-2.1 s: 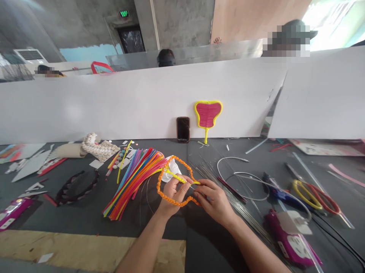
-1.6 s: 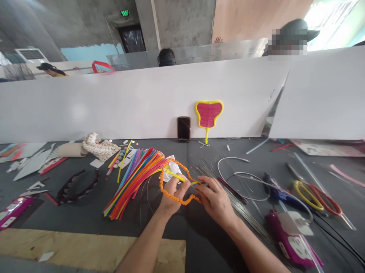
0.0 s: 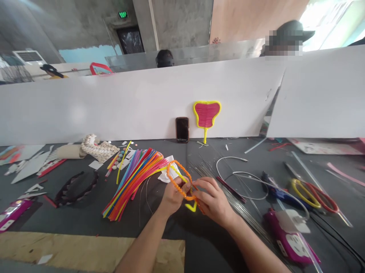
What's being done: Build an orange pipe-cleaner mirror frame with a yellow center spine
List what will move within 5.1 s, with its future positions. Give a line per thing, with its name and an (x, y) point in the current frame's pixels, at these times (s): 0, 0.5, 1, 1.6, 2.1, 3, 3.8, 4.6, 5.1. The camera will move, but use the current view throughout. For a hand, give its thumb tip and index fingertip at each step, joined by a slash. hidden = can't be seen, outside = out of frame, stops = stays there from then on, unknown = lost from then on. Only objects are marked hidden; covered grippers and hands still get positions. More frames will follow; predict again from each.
orange pipe-cleaner frame: (182, 183) (184, 186) (186, 189) (177, 178) (177, 181) (179, 182) (179, 180) (177, 176) (182, 182)
left hand: (191, 183)/(190, 186) (192, 184)/(191, 187) (194, 189)/(194, 194) (184, 177)/(184, 179) (186, 180)/(187, 184) (189, 182)/(190, 185) (187, 183)/(190, 183) (188, 182)/(191, 179) (193, 184)/(193, 184)
right hand: (198, 194)/(191, 196) (200, 191)/(195, 191) (202, 182)/(203, 190) (201, 189)/(194, 187) (196, 196)/(188, 183) (195, 198)/(192, 180) (196, 193)/(195, 198) (200, 187)/(195, 189) (198, 191)/(190, 190)

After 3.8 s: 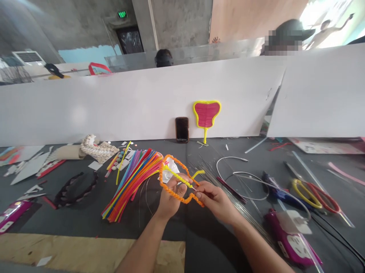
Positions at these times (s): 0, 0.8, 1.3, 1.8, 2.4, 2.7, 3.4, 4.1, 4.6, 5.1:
orange pipe-cleaner frame: (179, 180) (176, 177) (181, 182) (185, 182) (189, 186) (183, 185) (194, 164) (182, 181) (181, 178) (173, 182)
yellow pipe cleaner: (184, 180) (182, 177) (184, 181) (186, 187) (193, 191) (190, 186) (199, 168) (185, 184) (186, 183) (178, 180)
left hand: (187, 184)/(190, 183) (188, 183)/(191, 180) (193, 185)/(193, 185) (193, 187)/(194, 190) (194, 187)/(197, 191) (191, 184)/(193, 188) (167, 172)/(166, 174) (193, 183)/(193, 186) (197, 185)/(194, 185) (187, 182)/(185, 182)
right hand: (196, 194)/(195, 199) (200, 188)/(195, 190) (199, 192)/(190, 191) (199, 193)/(193, 195) (203, 186)/(200, 189) (201, 182)/(200, 188) (215, 177)/(212, 178) (201, 191)/(199, 192) (204, 187)/(204, 190) (200, 196)/(189, 194)

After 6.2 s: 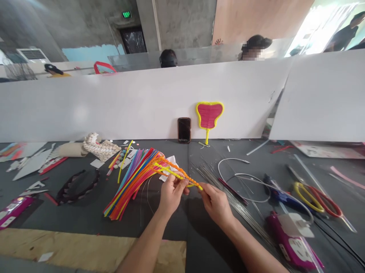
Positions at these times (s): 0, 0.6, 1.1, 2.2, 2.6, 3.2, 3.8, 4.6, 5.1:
orange pipe-cleaner frame: (177, 172) (178, 169) (180, 173) (176, 175) (180, 175) (188, 188) (193, 186) (191, 180) (189, 178)
yellow pipe cleaner: (177, 176) (181, 175) (182, 178) (178, 178) (183, 179) (189, 191) (192, 189) (190, 185) (189, 183)
left hand: (187, 178)/(184, 179) (186, 176)/(186, 176) (191, 179)/(190, 183) (189, 178)/(188, 181) (194, 182)/(193, 184) (193, 191)/(192, 193) (199, 192)/(195, 194) (199, 189)/(196, 191) (198, 187)/(195, 190)
right hand: (202, 188)/(195, 186) (203, 186)/(199, 187) (203, 188)/(195, 186) (198, 193)/(194, 193) (208, 185)/(207, 187) (205, 189)/(203, 189) (196, 199)/(199, 199) (199, 186)/(201, 190) (200, 188)/(202, 190)

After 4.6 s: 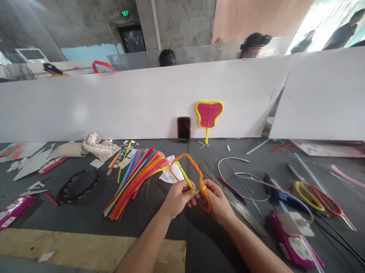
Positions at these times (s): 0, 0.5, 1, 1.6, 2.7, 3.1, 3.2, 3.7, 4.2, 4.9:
orange pipe-cleaner frame: (190, 180) (189, 178) (188, 177) (187, 182) (180, 178) (181, 177) (179, 177) (179, 175) (177, 178) (182, 180)
yellow pipe cleaner: (190, 184) (188, 183) (188, 182) (191, 186) (187, 182) (187, 180) (186, 180) (183, 178) (182, 177) (186, 182)
left hand: (199, 188)/(196, 190) (197, 187)/(194, 189) (196, 185)/(193, 188) (196, 187)/(194, 189) (194, 188)/(192, 191) (192, 184)/(191, 184) (191, 183)/(191, 184) (187, 179)/(186, 178) (191, 183)/(191, 182) (196, 186)/(198, 188)
right hand: (199, 185)/(201, 189) (200, 187)/(201, 190) (198, 189)/(199, 191) (200, 184)/(201, 193) (202, 183)/(202, 188) (200, 182)/(201, 187) (200, 181)/(201, 186) (205, 189)/(199, 186) (198, 192)/(194, 181) (201, 192)/(196, 189)

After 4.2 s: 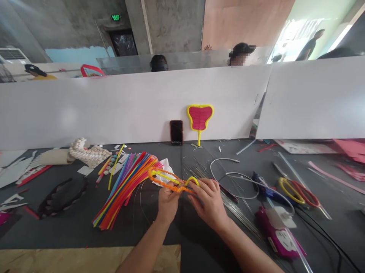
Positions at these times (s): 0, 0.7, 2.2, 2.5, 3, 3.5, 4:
orange pipe-cleaner frame: (170, 181) (175, 183) (171, 176) (170, 177) (173, 181) (168, 178) (163, 177)
yellow pipe cleaner: (176, 180) (180, 185) (172, 179) (172, 180) (175, 183) (171, 182) (166, 179)
left hand: (184, 185)/(184, 185) (189, 188)/(191, 190) (181, 179)/(180, 182) (179, 180)/(179, 182) (182, 183)/(183, 186) (178, 179)/(178, 181) (174, 178)/(174, 180)
right hand: (191, 194)/(187, 184) (194, 194)/(189, 192) (193, 191)/(188, 189) (190, 198)/(187, 199) (197, 192)/(195, 194) (205, 183)/(203, 177) (195, 138)/(200, 130)

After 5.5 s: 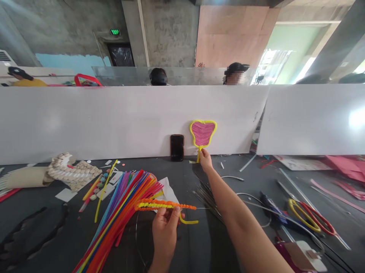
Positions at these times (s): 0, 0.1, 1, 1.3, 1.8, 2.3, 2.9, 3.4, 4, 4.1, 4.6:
orange pipe-cleaner frame: (166, 205) (166, 205) (171, 206) (175, 208) (175, 208) (179, 207) (179, 206) (182, 205) (183, 210) (182, 209) (179, 208)
yellow pipe cleaner: (169, 207) (170, 207) (175, 208) (177, 209) (177, 209) (180, 210) (179, 209) (183, 208) (185, 212) (182, 208) (182, 208)
left hand: (179, 206)/(178, 209) (179, 206)/(178, 209) (182, 206)/(182, 206) (188, 209)/(186, 208) (189, 209)/(186, 208) (192, 212)/(188, 211) (196, 216)/(189, 210) (199, 218)/(192, 215) (200, 223)/(194, 216) (200, 222)/(195, 215) (198, 219)/(192, 214)

